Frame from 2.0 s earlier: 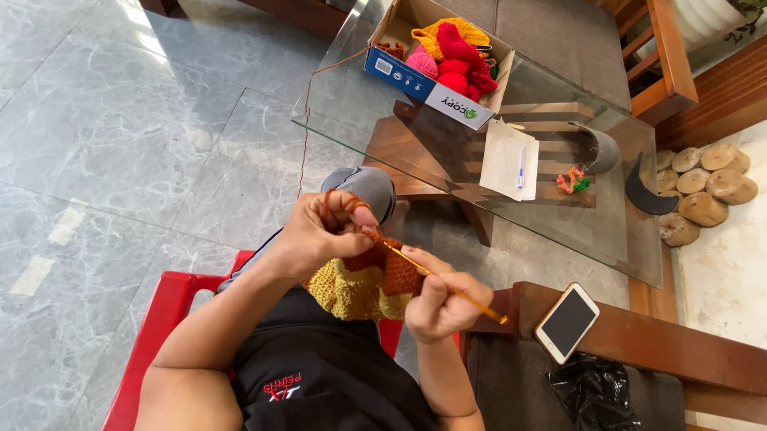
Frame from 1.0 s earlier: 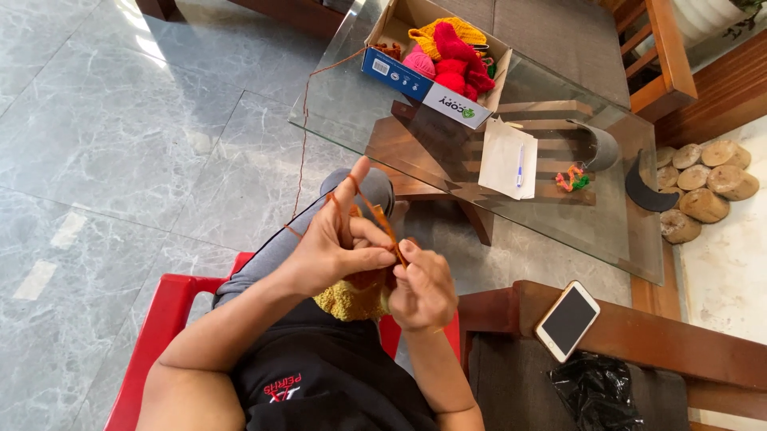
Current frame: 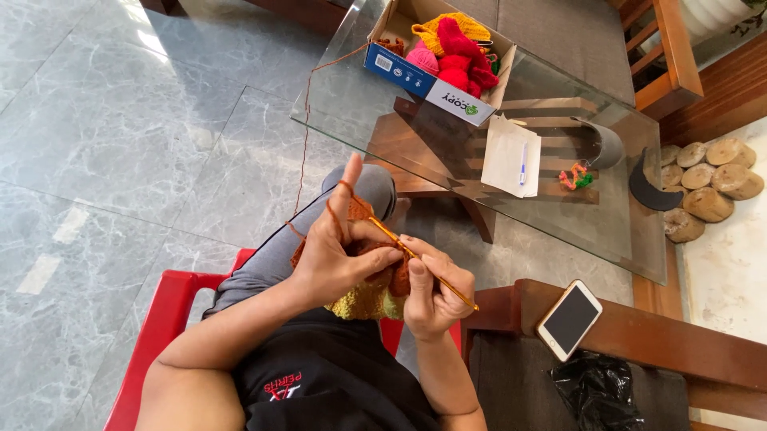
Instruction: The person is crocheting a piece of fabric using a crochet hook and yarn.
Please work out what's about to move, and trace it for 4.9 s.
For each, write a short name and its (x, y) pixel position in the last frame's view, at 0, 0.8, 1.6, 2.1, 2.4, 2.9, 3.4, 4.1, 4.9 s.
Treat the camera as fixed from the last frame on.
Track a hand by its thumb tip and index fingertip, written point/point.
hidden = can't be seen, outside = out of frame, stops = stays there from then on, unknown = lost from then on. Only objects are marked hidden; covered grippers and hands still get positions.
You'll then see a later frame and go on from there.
orange crochet hook: (423, 263) (426, 266) (438, 273) (425, 279) (448, 287) (415, 263) (428, 251) (436, 244) (418, 277)
left hand: (400, 256)/(359, 162) (358, 217)/(381, 181) (390, 292)/(381, 175) (386, 264)/(386, 173) (368, 267)/(390, 198) (401, 266)/(391, 187) (380, 258)/(386, 190) (382, 253)/(392, 211) (381, 248)/(383, 207)
right hand: (414, 259)/(425, 261) (430, 262)/(438, 263) (443, 280)/(445, 278) (419, 276)/(429, 279) (454, 293)/(456, 289) (406, 262)/(416, 267) (439, 256)/(440, 258) (461, 245)/(448, 242) (415, 277)/(415, 274)

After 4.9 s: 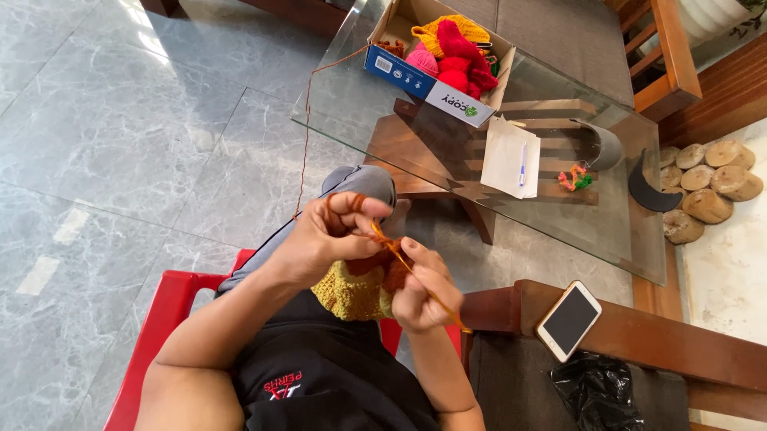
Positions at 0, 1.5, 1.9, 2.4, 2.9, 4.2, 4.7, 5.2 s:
orange crochet hook: (419, 278) (440, 266) (422, 269) (446, 262) (434, 260) (421, 264) (425, 290) (454, 272)
rust and yellow crocheted fabric: (360, 281) (373, 274) (362, 282) (359, 285) (369, 278) (365, 280) stops
left hand: (382, 248)/(385, 208) (404, 279)/(401, 194) (385, 261)/(392, 194) (377, 259)/(391, 223) (376, 239)/(368, 229) (407, 258)/(371, 172) (371, 272)/(386, 180) (383, 276)/(395, 196)
right hand: (416, 277)/(416, 274) (440, 267)/(439, 271) (419, 272)/(425, 271) (455, 263)/(458, 262) (443, 250)/(445, 252) (410, 259)/(417, 262) (424, 296)/(424, 288) (465, 278)/(462, 275)

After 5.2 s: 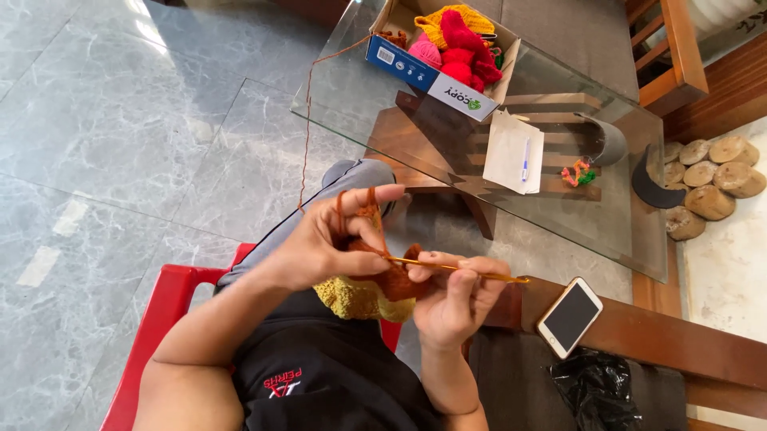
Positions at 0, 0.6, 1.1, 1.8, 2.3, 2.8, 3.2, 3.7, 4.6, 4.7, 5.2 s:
orange crochet hook: (457, 269) (437, 249) (460, 258) (437, 246) (453, 256) (406, 271) (448, 290) (431, 250) (459, 276) (438, 275) (437, 267)
rust and yellow crocheted fabric: (368, 281) (371, 280) (374, 280) (366, 282) (368, 284) (359, 279) (361, 281) (365, 280) (382, 272) (377, 269) (373, 281)
left hand: (385, 272)/(397, 191) (384, 254)/(399, 193) (386, 259)/(392, 179) (381, 251)/(396, 191) (376, 252)/(397, 206) (391, 250)/(396, 186) (376, 244)/(389, 206) (393, 259)/(406, 219) (410, 289)/(399, 181) (415, 268)/(399, 180) (396, 269)/(403, 191)
right hand: (468, 275)/(465, 272) (450, 253)/(452, 251) (476, 263)/(469, 258) (446, 248)/(441, 245) (461, 253)/(456, 254) (397, 269)/(403, 273) (449, 294)/(455, 288) (438, 249)/(442, 248) (458, 283)/(458, 278) (435, 280)/(435, 280) (441, 270)/(441, 268)

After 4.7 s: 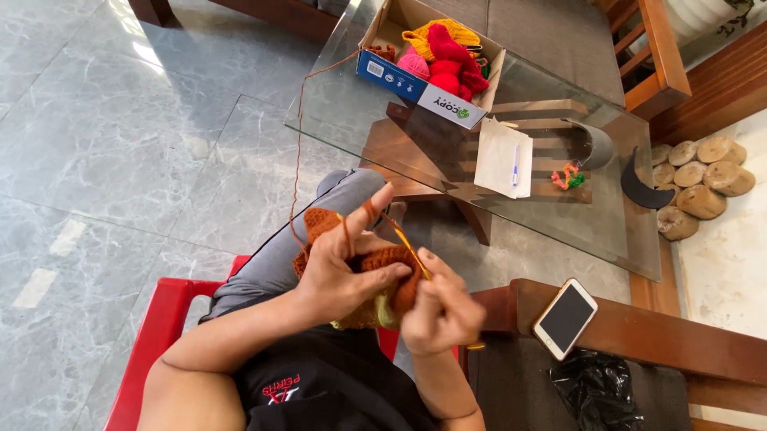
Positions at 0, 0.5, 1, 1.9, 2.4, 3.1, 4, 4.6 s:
orange crochet hook: (431, 278) (430, 270) (458, 267) (425, 256) (436, 275) (409, 253) (446, 268) (442, 252)
rust and yellow crocheted fabric: (372, 273) (368, 285) (362, 286) (366, 284) (368, 280) (367, 284) stops
left hand: (408, 271)/(390, 186) (390, 273)/(394, 196) (381, 262)/(393, 215) (394, 265)/(402, 210) (370, 235)/(352, 243) (398, 251)/(366, 172) (370, 264)/(390, 193) (379, 271)/(393, 191)
right hand: (428, 282)/(429, 283) (435, 272)/(435, 271) (469, 270)/(463, 266) (435, 257)/(436, 255) (452, 266)/(447, 267) (403, 256)/(411, 256) (458, 273)/(460, 269) (456, 254)/(458, 251)

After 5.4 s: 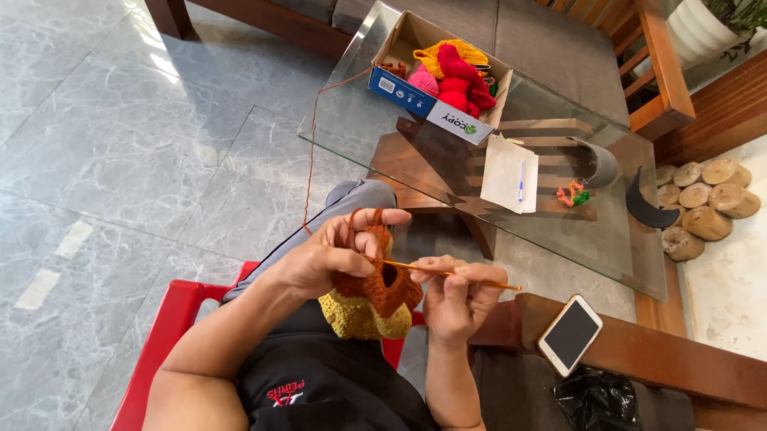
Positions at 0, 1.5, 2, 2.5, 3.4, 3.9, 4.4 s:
orange crochet hook: (453, 275) (450, 268) (431, 259) (406, 218) (431, 247) (417, 261) (431, 256)
rust and yellow crocheted fabric: (372, 295) (372, 299) (376, 292) (356, 270) (364, 258) (361, 268) (361, 285)
left hand: (371, 270)/(401, 215) (370, 281)/(410, 221) (399, 271)/(386, 196) (368, 217)/(353, 220) (400, 246)/(395, 214) (393, 271)/(385, 186) (370, 269)/(384, 201)
right hand: (458, 277)/(462, 276) (464, 266)/(466, 264) (441, 260)/(445, 260) (381, 225)/(390, 211) (418, 245)/(415, 241) (414, 263)/(413, 261) (441, 254)/(432, 254)

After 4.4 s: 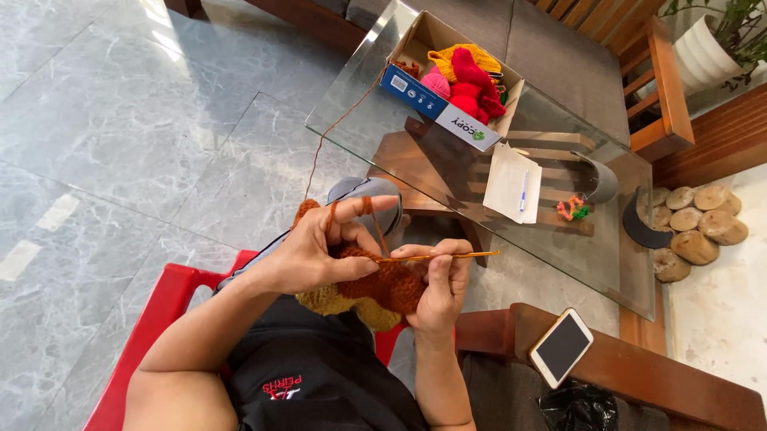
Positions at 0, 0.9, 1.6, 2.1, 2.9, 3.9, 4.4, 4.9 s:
orange crochet hook: (437, 257) (455, 259) (401, 282) (436, 315) (449, 259) (418, 268) (452, 283) (465, 274)
left hand: (377, 265)/(396, 198) (382, 267)/(394, 196) (394, 266)/(396, 200) (377, 256)/(393, 219) (371, 246)/(377, 253) (408, 259)/(389, 169) (396, 264)/(394, 182) (394, 258)/(404, 197)
right hand: (449, 256)/(438, 255) (457, 256)/(448, 259) (388, 275)/(391, 273) (427, 301)/(423, 302) (448, 257)/(447, 257) (410, 270)/(421, 274) (441, 279)/(441, 281) (465, 275)/(468, 274)

